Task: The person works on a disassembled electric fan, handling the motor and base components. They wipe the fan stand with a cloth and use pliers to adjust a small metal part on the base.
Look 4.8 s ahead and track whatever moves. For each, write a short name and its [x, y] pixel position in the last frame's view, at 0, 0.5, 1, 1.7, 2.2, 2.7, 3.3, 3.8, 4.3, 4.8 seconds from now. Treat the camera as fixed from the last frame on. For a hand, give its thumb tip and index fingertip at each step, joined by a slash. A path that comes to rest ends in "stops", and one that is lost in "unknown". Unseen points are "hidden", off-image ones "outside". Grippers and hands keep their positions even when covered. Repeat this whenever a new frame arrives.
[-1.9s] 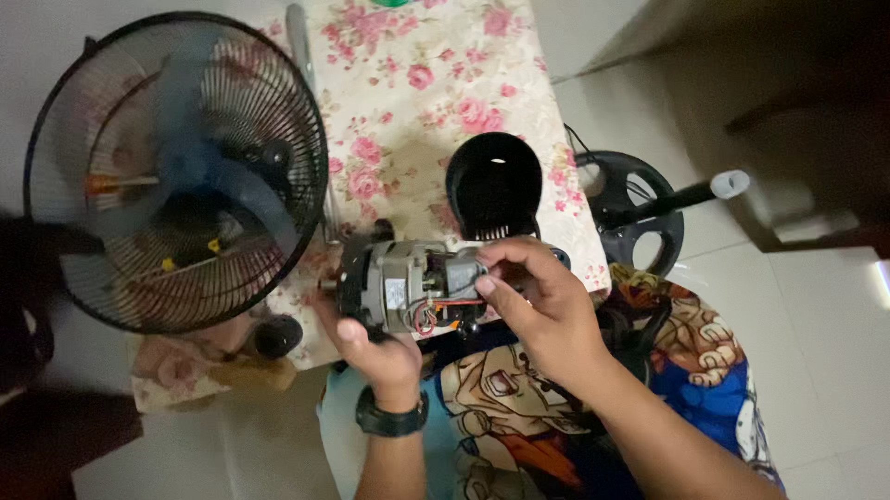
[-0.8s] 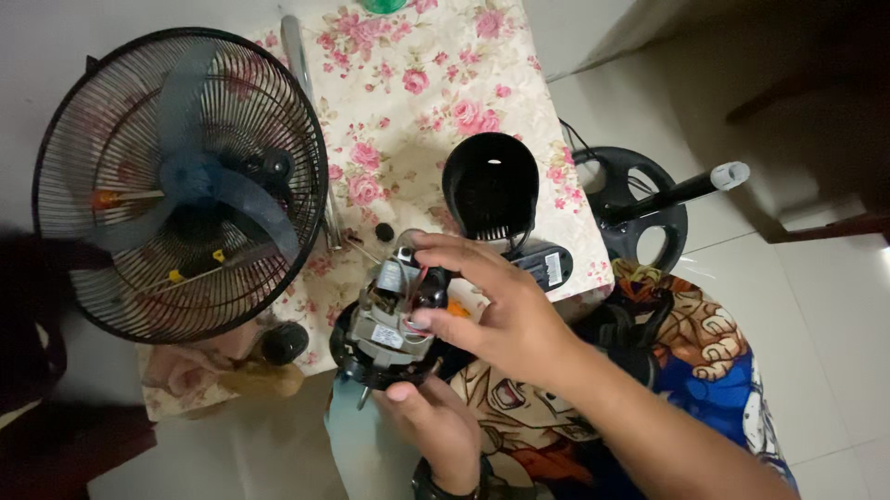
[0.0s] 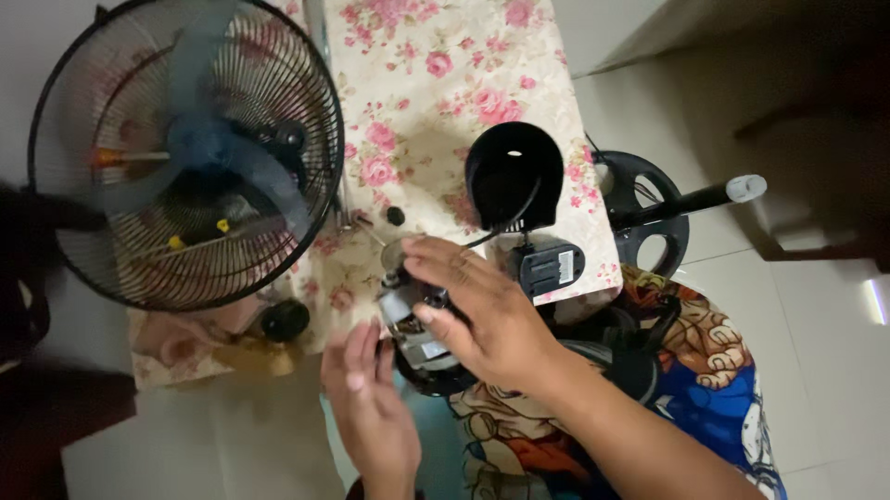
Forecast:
fan motor assembly: [421, 331] [416, 313] [425, 291] [428, 303] [410, 306] [399, 306] [394, 303] [387, 303] stops
left hand: [351, 370]/[351, 331] [404, 306]/[390, 257] [423, 287]/[395, 239] [412, 286]/[395, 245] [381, 292]/[374, 249] [349, 294]/[371, 290] [364, 293]/[375, 278] [359, 295]/[370, 274] [353, 287]/[366, 270] [349, 284]/[368, 267]
right hand: [422, 314]/[413, 265] [411, 292]/[406, 245] [429, 276]/[424, 216] [434, 276]/[424, 235] [408, 277]/[400, 244] [392, 275]/[387, 247] [386, 273]/[380, 245] [381, 273]/[377, 245] [388, 275]/[368, 237] [392, 267]/[371, 232]

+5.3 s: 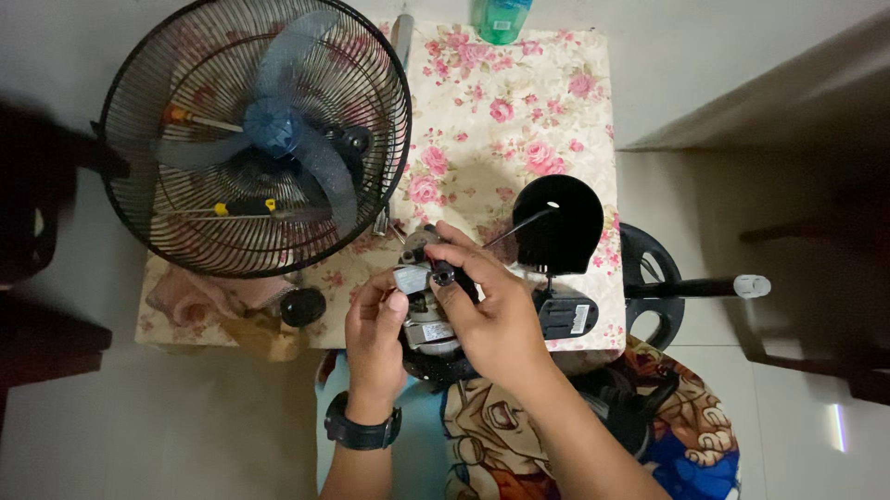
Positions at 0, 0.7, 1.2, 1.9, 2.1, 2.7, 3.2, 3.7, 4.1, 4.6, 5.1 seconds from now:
fan motor assembly: [428, 311] [431, 312] [431, 309] [436, 306] [439, 307] [444, 311] [456, 298] [461, 283] [456, 284] [453, 283] [494, 298]
left hand: [399, 296]/[413, 282] [404, 295]/[412, 281] [403, 291]/[409, 277] [398, 292]/[417, 279] [400, 292]/[417, 282] [406, 287]/[419, 272] [409, 293]/[424, 268] [425, 326]/[420, 268] [419, 325]/[420, 271] [416, 329]/[416, 274] [469, 374]/[422, 277]
right hand: [440, 286]/[431, 252] [444, 289]/[445, 252] [437, 304]/[460, 248] [443, 327]/[451, 287] [447, 331]/[454, 292] [455, 337]/[476, 302] [470, 319]/[482, 291] [492, 307]/[494, 268] [486, 310]/[500, 251] [470, 308]/[489, 247] [537, 326]/[518, 277]

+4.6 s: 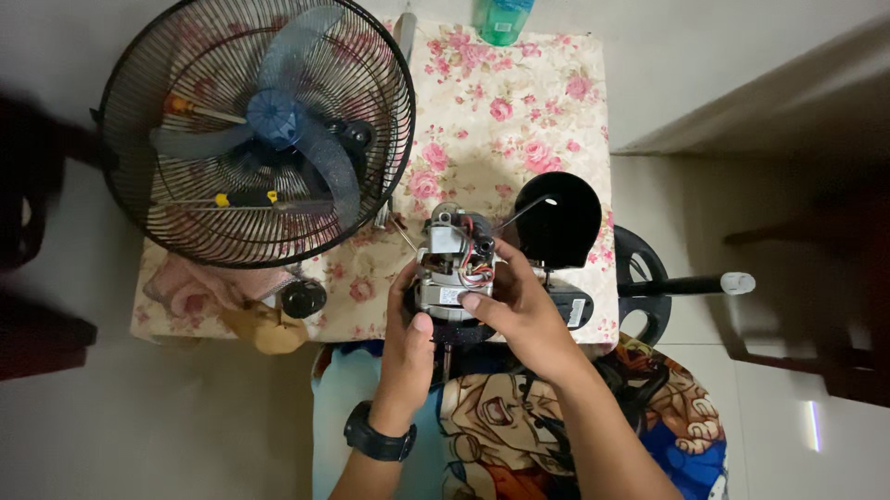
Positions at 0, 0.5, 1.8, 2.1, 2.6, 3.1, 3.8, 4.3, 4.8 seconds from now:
fan motor assembly: [453, 275] [493, 294] [511, 426] [510, 414] [437, 388] [433, 325] [417, 310] [422, 307] [434, 310]
black plastic motor cover: [558, 218] [558, 218] [558, 218] [558, 218] [558, 218] [558, 218] [507, 185] [511, 183] [526, 163]
black switch box with label: [573, 308] [573, 308] [573, 308] [573, 308] [573, 308] [560, 311] [584, 224] [590, 155] [558, 73]
black power cord: hidden hidden hidden hidden hidden [629, 241] [599, 331] [620, 315] [627, 287]
left hand: [417, 317]/[416, 267] [469, 360]/[424, 267] [402, 338]/[455, 318] [397, 343]/[409, 297] [296, 330]/[321, 290] [307, 280]/[336, 247] [303, 276]/[334, 250] [307, 274]/[338, 246] [320, 271]/[351, 251]
right hand: [470, 299]/[489, 242] [534, 318]/[515, 271] [557, 432]/[511, 363] [530, 413]/[509, 365] [474, 402]/[489, 342] [536, 340]/[540, 297] [589, 266]/[584, 205] [647, 164]/[621, 126] [610, 90]/[573, 52]

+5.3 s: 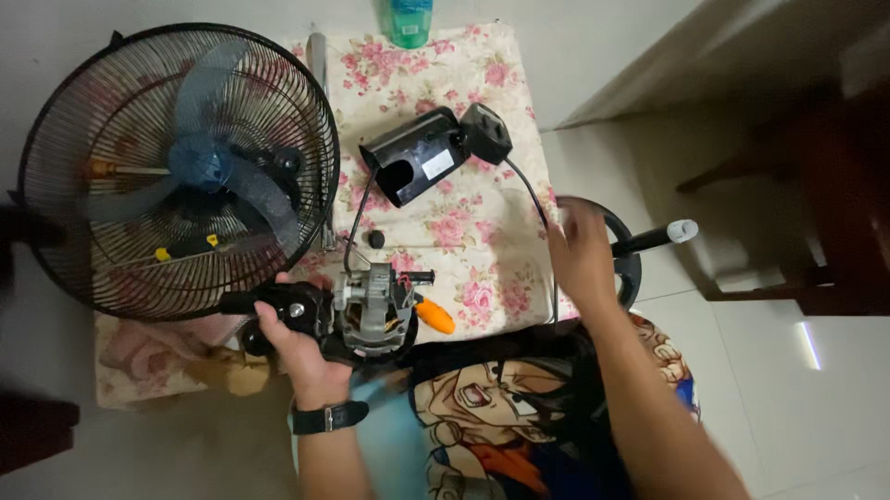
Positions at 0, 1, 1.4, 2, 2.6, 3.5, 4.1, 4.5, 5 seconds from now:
fan motor assembly: [364, 311] [483, 228] [481, 209] [466, 212] stops
black power cord: [542, 215] [542, 263] [542, 266] [579, 263] [539, 236] [608, 126] [657, 237] [567, 236] [470, 247]
left hand: [257, 307]/[286, 275] [385, 205]/[415, 201] [388, 182]/[405, 187] [582, 382]/[564, 349] [524, 222]/[540, 213] [598, 320]/[636, 329] [654, 456]/[640, 414] [556, 355]/[571, 345] [512, 346]/[527, 325]
right hand: [552, 227]/[566, 204] [552, 319]/[556, 318] [553, 320]/[555, 317] [575, 292]/[557, 285] [580, 322]/[562, 319] [575, 398]/[555, 381] [727, 361]/[665, 368] [611, 311]/[595, 289] [522, 338]/[520, 312]

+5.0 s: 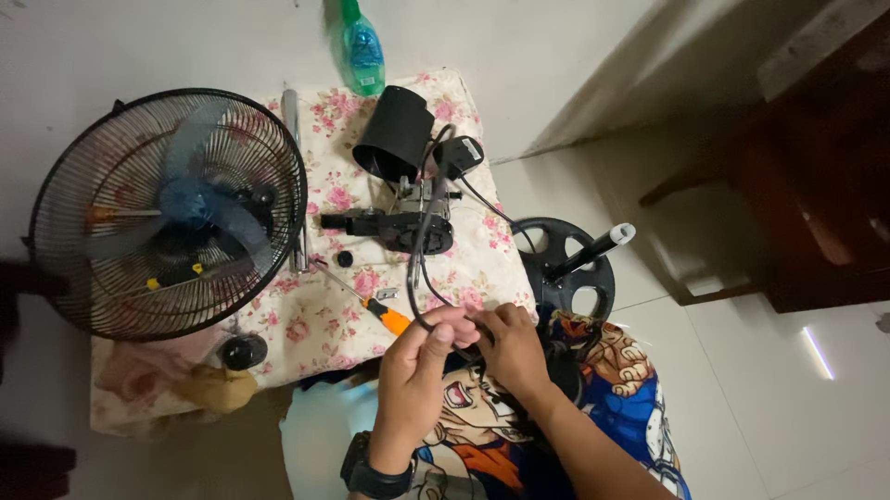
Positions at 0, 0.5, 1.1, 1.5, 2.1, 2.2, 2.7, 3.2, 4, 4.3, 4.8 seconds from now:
black power cord: [419, 250] [482, 277] [519, 261] [312, 85] [327, 159] stops
black round locking collar: [243, 351] [243, 351] [243, 351] [243, 351] [243, 351] [243, 351] [243, 351] [266, 339] [440, 366] [449, 365] [470, 355]
left hand: [445, 325]/[463, 310] [462, 328]/[474, 313] [485, 190]/[532, 208] [197, 30]/[229, 5] [296, 197]/[299, 183] [310, 257]/[328, 252] [268, 358]/[254, 340] [276, 339]/[250, 328] [453, 375]/[432, 337] [463, 372]/[442, 334] [470, 380]/[468, 342]
right hand: [479, 336]/[476, 313] [519, 318]/[521, 310] [550, 343]/[558, 319] [514, 340]/[513, 313] [477, 348]/[471, 322] [473, 345]/[469, 322] [473, 346]/[468, 326] [485, 381]/[475, 360] [465, 385]/[463, 347] [464, 384]/[465, 343] [467, 367]/[466, 334]

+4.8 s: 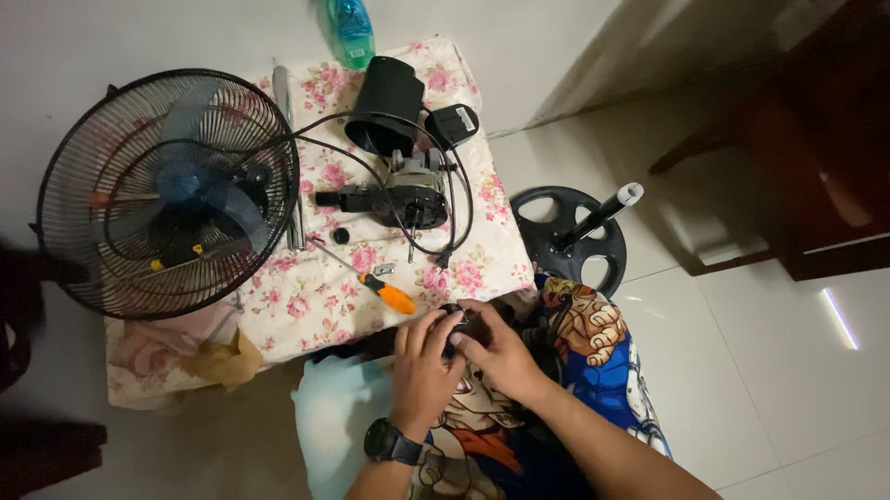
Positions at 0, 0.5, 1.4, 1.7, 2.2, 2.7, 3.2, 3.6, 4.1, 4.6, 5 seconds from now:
black round locking collar: [459, 325] [467, 328] [497, 316] [495, 307] [501, 291] [600, 243] [646, 181] [646, 180] [645, 187] [820, 153] outside
black fan base with pole: [566, 242] [566, 242] [566, 242] [566, 242] [566, 242] [566, 242] [566, 242] [566, 242] [563, 239] [628, 230] [807, 144]
left hand: [460, 349]/[456, 313] [466, 347]/[455, 304] [447, 314]/[429, 283] [404, 235]/[405, 233] [401, 213]/[416, 224] [490, 263]/[475, 247] [602, 248]/[611, 193] [608, 240]/[619, 191] [563, 292]/[563, 256] [554, 302]/[552, 268] [581, 317]/[579, 279]
right hand: [458, 338]/[457, 306] [462, 348]/[468, 304] [483, 330]/[501, 300] [485, 325]/[496, 297] [489, 310]/[500, 280] [572, 252]/[588, 234] [615, 193]/[651, 178] [614, 191]/[642, 175] [616, 200]/[644, 182] [762, 159]/[829, 140] outside

